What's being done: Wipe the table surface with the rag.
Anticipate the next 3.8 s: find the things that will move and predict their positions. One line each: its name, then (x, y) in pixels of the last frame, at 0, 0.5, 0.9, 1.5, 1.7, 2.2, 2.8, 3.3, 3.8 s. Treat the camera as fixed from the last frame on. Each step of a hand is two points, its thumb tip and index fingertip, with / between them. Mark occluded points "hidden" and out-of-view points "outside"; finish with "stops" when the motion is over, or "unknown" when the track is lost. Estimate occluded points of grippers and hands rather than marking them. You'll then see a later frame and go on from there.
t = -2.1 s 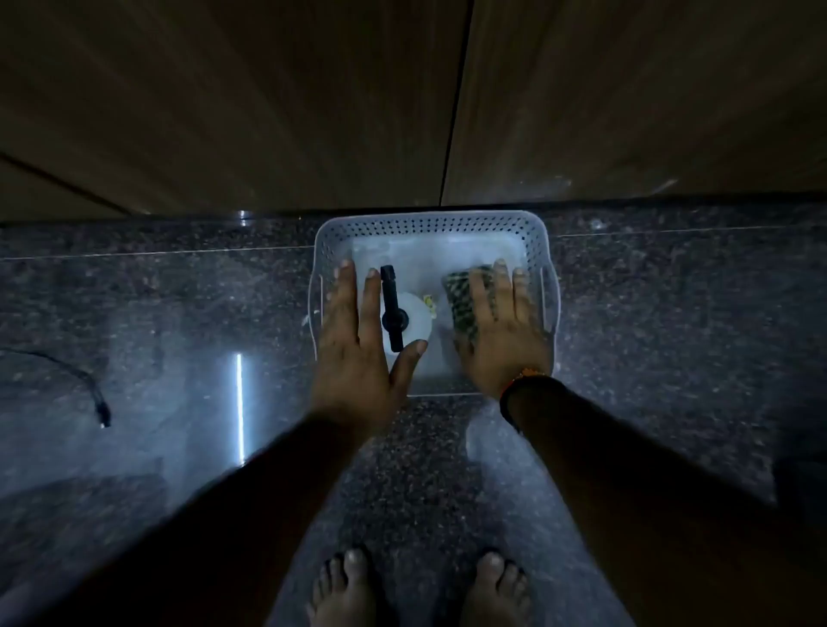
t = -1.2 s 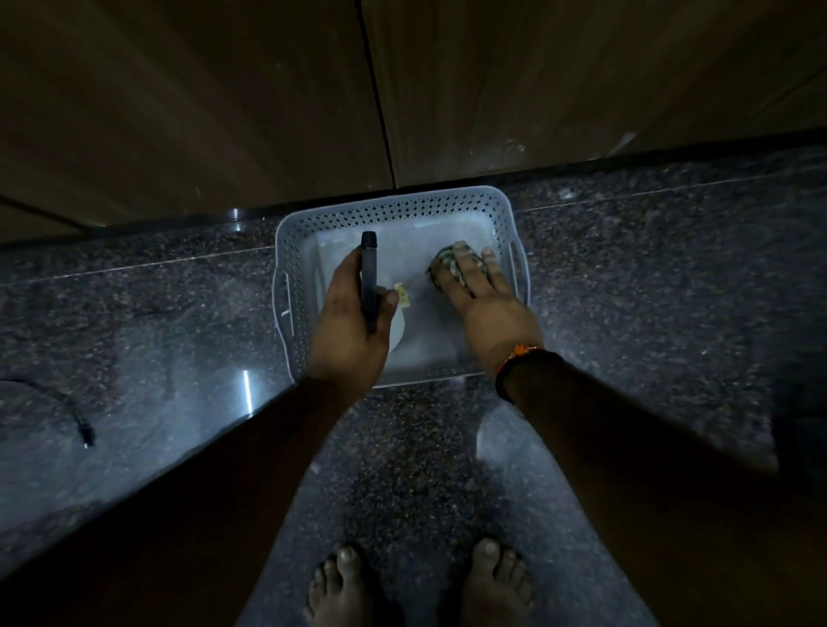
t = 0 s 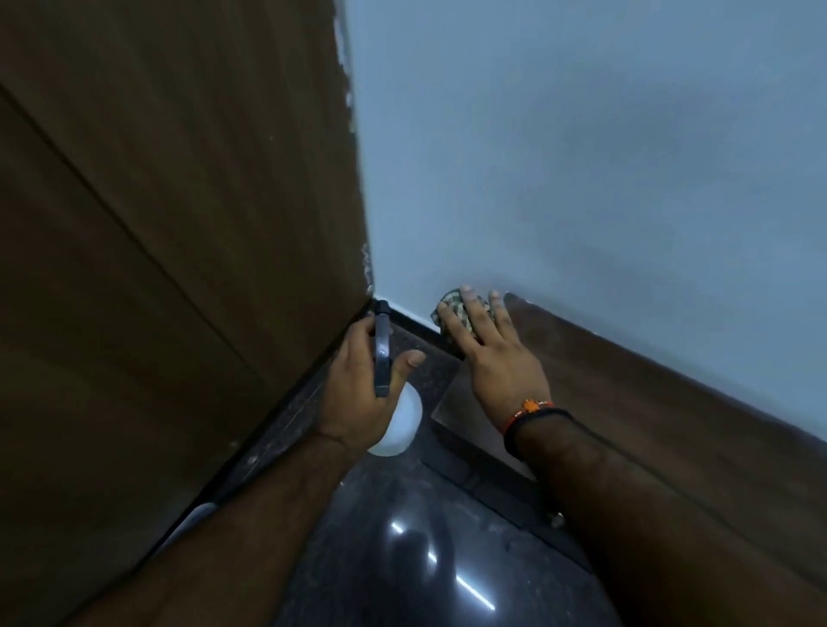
white spray bottle with black nozzle: (394, 407) (626, 454) (710, 539) (697, 537) (692, 542) (723, 536) (708, 530) (675, 494) (581, 429)
green checked rag: (463, 317) (725, 371) (821, 470) (818, 485) (819, 481) (817, 477) (798, 448) (724, 404) (621, 352)
left hand: (425, 346)/(387, 328) (688, 394)/(632, 361) (799, 461)/(734, 457) (763, 455)/(720, 474) (756, 466)/(713, 488) (794, 467)/(734, 482) (775, 457)/(723, 474) (723, 417)/(687, 443) (610, 350)/(603, 381)
right hand: (488, 354)/(443, 300) (754, 426)/(708, 347) outside/(809, 446) outside/(813, 465) outside/(812, 459) outside/(820, 451) (775, 451)/(792, 431) (701, 402)/(716, 389) (601, 355)/(613, 341)

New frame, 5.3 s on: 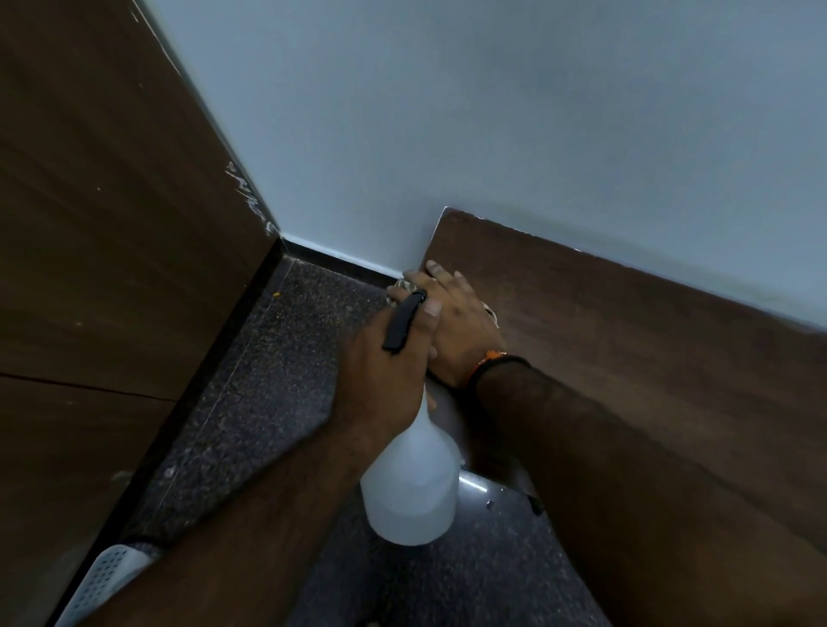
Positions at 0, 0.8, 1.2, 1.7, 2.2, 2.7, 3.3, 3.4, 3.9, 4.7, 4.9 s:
white spray bottle with black nozzle: (413, 463) (413, 428) (423, 455) (459, 510) (649, 570) (800, 606) outside outside outside outside outside
green checked rag: (411, 292) (445, 223) (428, 277) (468, 314) (675, 354) outside outside outside outside outside (815, 334)
left hand: (428, 301)/(432, 336) (423, 274)/(428, 314) (430, 297)/(436, 328) (476, 343)/(481, 370) (721, 404)/(664, 434) outside/(814, 484) outside/(823, 524) outside/(825, 533) outside outside outside
right hand: (405, 321)/(396, 289) (432, 233)/(438, 208) (414, 307)/(415, 268) (457, 341)/(458, 301) (660, 374)/(667, 337) (812, 414)/(823, 379) outside outside outside outside (788, 343)/(808, 319)

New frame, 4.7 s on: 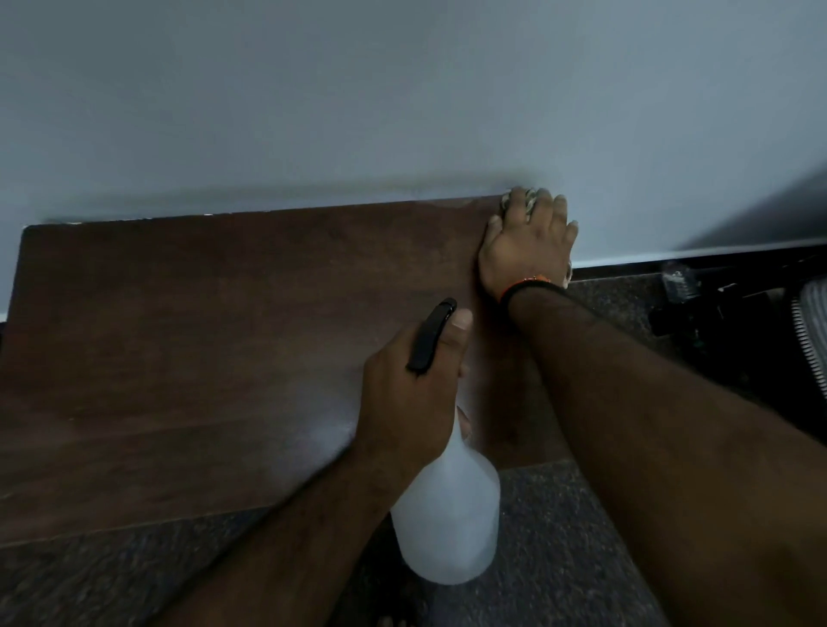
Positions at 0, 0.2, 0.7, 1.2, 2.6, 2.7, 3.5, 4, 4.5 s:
white spray bottle with black nozzle: (448, 495) (439, 473) (450, 487) (453, 558) outside outside outside outside outside
green checked rag: (525, 208) (468, 203) (473, 210) (530, 275) (549, 368) (548, 369) (422, 362) (311, 361) (124, 382)
left hand: (467, 306)/(462, 359) (446, 297)/(452, 342) (469, 309)/(457, 357) (470, 379)/(463, 409) (421, 514)/(416, 542) (410, 533)/(411, 545) (234, 553)/(270, 565) (110, 561)/(170, 574) outside/(27, 608)
right hand: (498, 222)/(522, 193) (446, 224)/(462, 190) (463, 233)/(465, 204) (518, 298)/(525, 264) (533, 391)/(547, 352) (533, 391)/(547, 352) (405, 390)/(419, 346) (297, 391)/(311, 344) (115, 417)/(119, 366)

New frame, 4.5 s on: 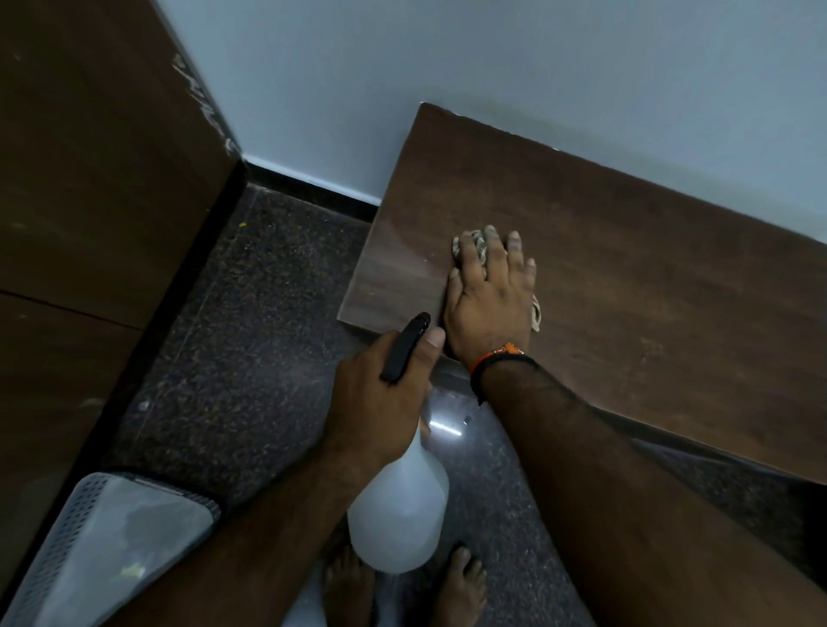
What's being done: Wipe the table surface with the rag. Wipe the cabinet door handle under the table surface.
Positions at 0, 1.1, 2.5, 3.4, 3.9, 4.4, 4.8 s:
white spray bottle with black nozzle: (401, 491) (341, 454) (686, 579) (649, 589) (506, 612) (463, 579) (463, 566)
green checked rag: (474, 249) (363, 259) (685, 393) (811, 446) (664, 426) (530, 383) (518, 392)
left hand: (438, 333)/(429, 373) (346, 296)/(358, 336) (762, 441)/(699, 447) (707, 448)/(671, 475) (559, 481)/(525, 498) (498, 468)/(478, 473) (496, 465)/(486, 473)
right hand: (459, 273)/(470, 236) (354, 294)/(350, 253) (679, 419)/(664, 380) (782, 452)/(809, 432) (618, 444)/(687, 421) (529, 418)/(527, 384) (497, 417)/(532, 389)

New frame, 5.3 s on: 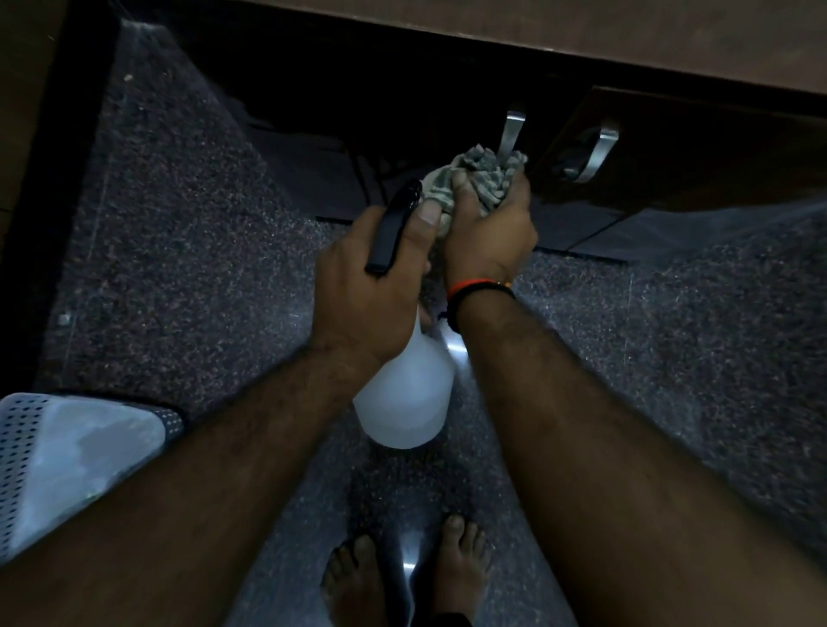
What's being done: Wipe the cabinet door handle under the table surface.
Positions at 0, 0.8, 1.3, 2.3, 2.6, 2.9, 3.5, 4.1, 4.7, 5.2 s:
white spray bottle with black nozzle: (407, 379) (456, 402) (466, 400) (483, 396) (487, 400) (475, 401) (505, 418) (641, 408) (441, 392) (318, 375)
green checked rag: (473, 181) (513, 178) (541, 163) (606, 192) (575, 210) (531, 188) (619, 163) (751, 185) (508, 204) (357, 170)
left hand: (426, 206)/(420, 240) (486, 222)/(469, 260) (507, 209)/(475, 256) (525, 210)/(493, 255) (531, 219)/(495, 257) (521, 213)/(490, 248) (554, 223)/(512, 264) (744, 217)/(662, 259) (463, 230)/(450, 271) (290, 203)/(313, 250)
right hand: (464, 171)/(518, 162) (508, 162)/(531, 179) (537, 152)/(580, 181) (597, 208)/(641, 172) (555, 206)/(586, 191) (534, 156)/(558, 184) (601, 178)/(653, 136) (738, 189)/(794, 174) (507, 210)/(544, 201) (345, 168)/(379, 180)

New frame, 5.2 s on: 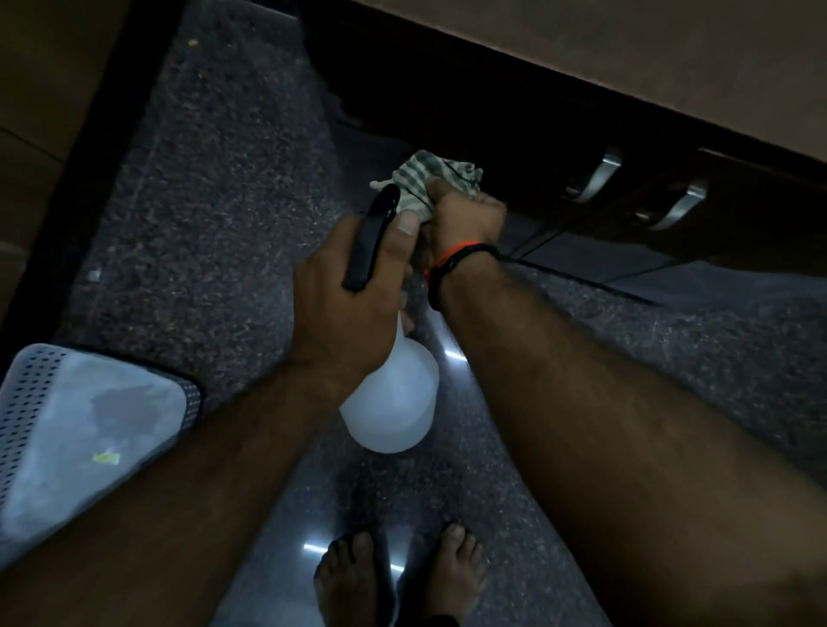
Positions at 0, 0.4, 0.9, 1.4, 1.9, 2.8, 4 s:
white spray bottle with black nozzle: (392, 381) (298, 370) (282, 368) (337, 380) (380, 368) (539, 441) (502, 435)
green checked rag: (429, 180) (344, 156) (303, 72) (359, 133) (407, 164) (618, 245) (580, 221)
left hand: (401, 215)/(396, 257) (274, 198)/(292, 235) (245, 177)/(277, 224) (328, 203)/(332, 247) (388, 201)/(379, 244) (593, 299)/(561, 317) (548, 284)/(509, 302)
right hand: (422, 177)/(445, 191) (334, 154)/(365, 170) (296, 79)/(341, 103) (358, 141)/(392, 153) (412, 172)/(443, 178) (643, 246)/(654, 243) (578, 225)/(598, 218)

